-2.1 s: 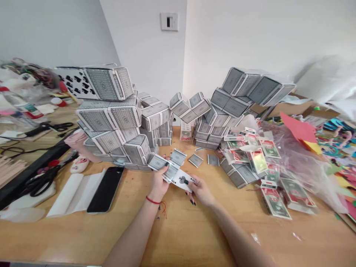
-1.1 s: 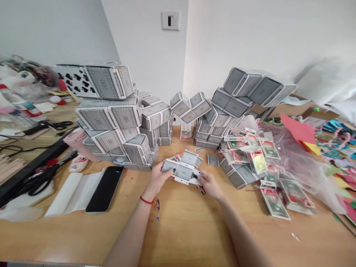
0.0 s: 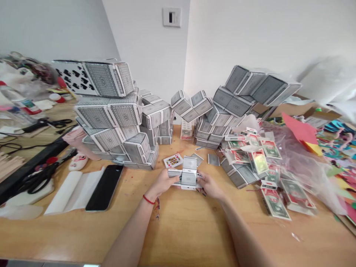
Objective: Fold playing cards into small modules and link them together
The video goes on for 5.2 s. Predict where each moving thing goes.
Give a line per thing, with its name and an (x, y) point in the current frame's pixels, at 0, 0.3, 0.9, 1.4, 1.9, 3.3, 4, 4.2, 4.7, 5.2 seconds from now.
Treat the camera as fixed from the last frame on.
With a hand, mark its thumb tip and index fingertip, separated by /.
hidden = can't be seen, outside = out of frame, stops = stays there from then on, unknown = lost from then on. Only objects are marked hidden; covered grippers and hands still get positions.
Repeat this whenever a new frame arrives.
folded playing card module: (186, 174) (186, 171) (184, 172) (191, 180) (190, 177) (186, 182) stops
joker playing card: (198, 179) (198, 174) (197, 177) (198, 171) (199, 169) (196, 175) stops
left hand: (183, 178)/(183, 175) (181, 174)/(182, 167) (184, 176)/(182, 167) (182, 176)/(184, 172) (180, 173)/(175, 159) (182, 176)/(180, 172) (182, 176)/(181, 171) (181, 176)/(180, 172) (181, 177)/(180, 173) (184, 177)/(183, 172)
right hand: (194, 178)/(194, 179) (196, 174)/(197, 179) (195, 174)/(196, 182) (201, 170)/(195, 164) (199, 172)/(200, 170) (197, 174)/(196, 181) stops

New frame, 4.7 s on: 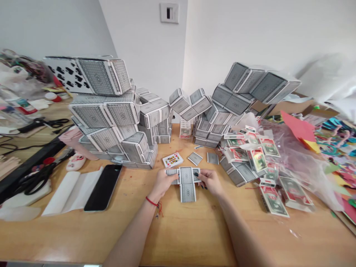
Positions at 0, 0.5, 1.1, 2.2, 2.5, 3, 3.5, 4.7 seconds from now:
folded playing card module: (185, 181) (185, 181) (176, 177) (182, 179) (182, 179) (184, 181) stops
joker playing card: (196, 175) (196, 175) (205, 167) (198, 173) stops
right hand: (197, 174)/(198, 182) (196, 174)/(198, 180) (206, 168)/(206, 172) (202, 171)/(200, 172) (202, 171)/(200, 172) (198, 172)/(196, 175) (196, 173)/(195, 177) (195, 173)/(195, 178)

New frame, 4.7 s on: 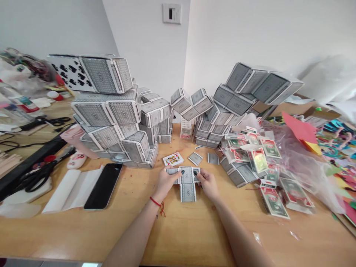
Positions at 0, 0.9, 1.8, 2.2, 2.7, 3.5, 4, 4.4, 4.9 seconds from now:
folded playing card module: (185, 181) (185, 182) (184, 167) (183, 170) (184, 171) (182, 172) (184, 171) (185, 173) (185, 169)
left hand: (182, 173)/(179, 170) (181, 172)/(179, 168) (176, 180)/(181, 165) (181, 174)/(180, 166) (183, 176)/(181, 166) (182, 175)/(181, 167) (184, 176)/(182, 166) (184, 177)/(183, 167) (178, 169)/(180, 166)
right hand: (195, 173)/(195, 178) (194, 172)/(195, 182) (200, 170)/(198, 163) (196, 172)/(195, 173) (193, 173)/(195, 177) (189, 178)/(191, 180) (193, 169)/(192, 178) (192, 170)/(192, 180) (192, 170)/(190, 173)

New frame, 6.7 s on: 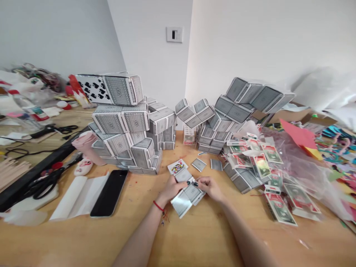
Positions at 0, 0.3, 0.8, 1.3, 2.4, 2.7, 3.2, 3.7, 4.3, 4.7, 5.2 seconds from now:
folded playing card module: (187, 197) (181, 173) (189, 170) (183, 185) (175, 174) (176, 174) (177, 178) (180, 181) (185, 178) (184, 177) (181, 175)
face playing card: (191, 182) (200, 181) (197, 180) hidden (205, 170) (203, 171) (203, 178) (202, 180) (206, 176) (205, 177) (201, 176)
left hand: (188, 181)/(190, 179) (180, 170)/(178, 163) (179, 175)/(181, 170) (186, 180)/(185, 181) (180, 174)/(177, 169) (180, 174)/(177, 169) (181, 177)/(178, 174) (184, 180)/(182, 178) (185, 179)/(186, 175) (184, 182)/(184, 169) (182, 180)/(181, 169)
right hand: (197, 182)/(199, 190) (203, 174)/(197, 182) (204, 175)/(204, 179) (198, 180)/(196, 181) (210, 172)/(208, 165) (208, 173)/(205, 167) (206, 177)/(202, 173) (204, 177)/(200, 175) (212, 170)/(205, 169) (207, 178)/(201, 170) (203, 177)/(202, 176)

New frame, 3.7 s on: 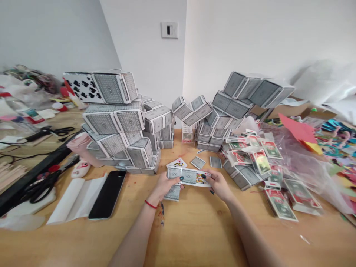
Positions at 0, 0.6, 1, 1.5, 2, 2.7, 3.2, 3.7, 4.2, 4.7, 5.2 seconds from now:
left hand: (183, 179)/(181, 177) (184, 179)/(185, 174) (183, 181)/(182, 168) (181, 180)/(180, 168) (182, 181)/(180, 173) (180, 179)/(178, 170) (181, 180)/(179, 170) (183, 181)/(181, 170) (185, 181)/(177, 166) stops
right hand: (203, 176)/(199, 174) (211, 168)/(204, 167) (207, 177)/(200, 168) (202, 175)/(201, 175) (199, 179)/(200, 181) (204, 178)/(204, 179) (203, 179)/(203, 180) (200, 180)/(202, 182) (199, 179)/(200, 182) (197, 181)/(198, 183) (198, 182)/(200, 185)

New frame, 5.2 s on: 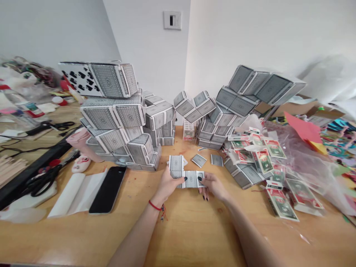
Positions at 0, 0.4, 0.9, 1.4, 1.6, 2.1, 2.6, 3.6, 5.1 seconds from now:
left hand: (186, 179)/(179, 164) (184, 178)/(178, 163) (184, 178)/(177, 163) (184, 178)/(177, 164) (184, 174)/(179, 164) (180, 171)/(179, 164) (180, 171)/(179, 166) (186, 175)/(182, 163) (188, 175)/(186, 171)
right hand: (198, 180)/(200, 183) (198, 177)/(199, 182) (198, 177)/(199, 181) (196, 178)/(198, 181) (199, 175)/(199, 180) (199, 176)/(200, 182) (198, 177)/(199, 182) (200, 173)/(201, 176) (204, 168)/(197, 166)

